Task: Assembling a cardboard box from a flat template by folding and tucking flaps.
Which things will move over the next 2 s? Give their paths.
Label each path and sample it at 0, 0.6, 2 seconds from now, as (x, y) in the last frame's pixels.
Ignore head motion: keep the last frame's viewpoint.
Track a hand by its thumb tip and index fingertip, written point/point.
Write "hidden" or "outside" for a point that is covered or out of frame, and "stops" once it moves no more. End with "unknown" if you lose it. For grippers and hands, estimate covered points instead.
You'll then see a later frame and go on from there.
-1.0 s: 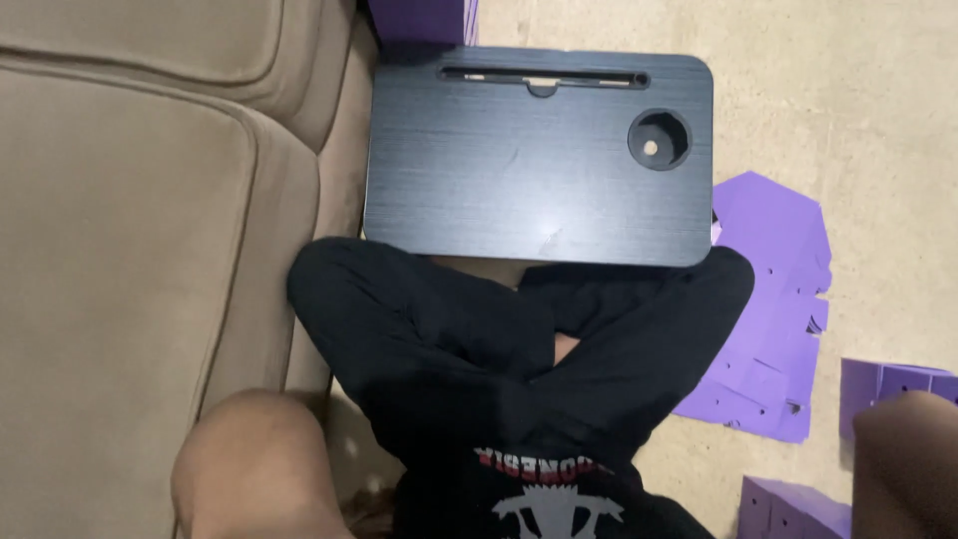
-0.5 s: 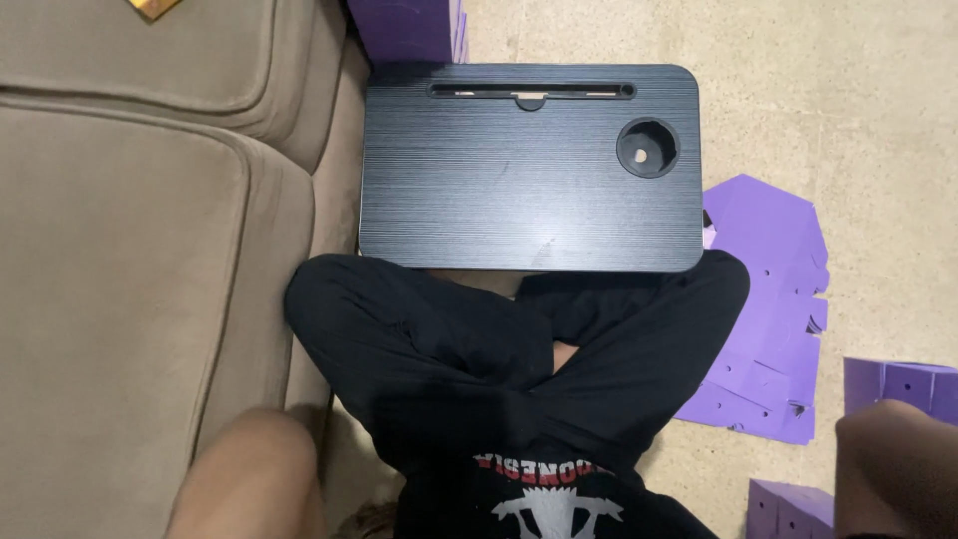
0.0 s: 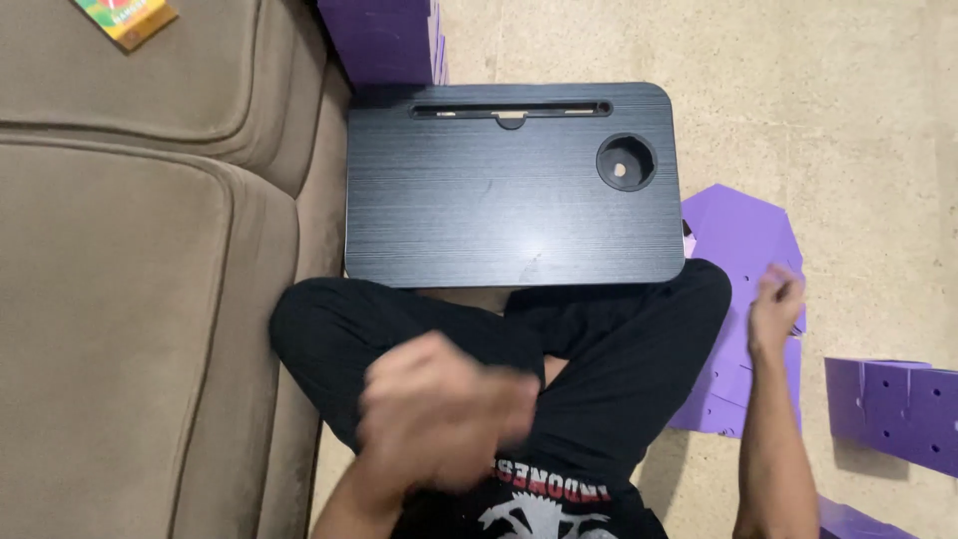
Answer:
flat purple cardboard box template: (741, 307) (741, 307) (876, 246)
left hand: (457, 398)/(491, 415) (548, 330)/(560, 262) (559, 285)/(553, 257)
right hand: (779, 272)/(779, 270) (724, 317)/(739, 293) (810, 242)/(820, 202)

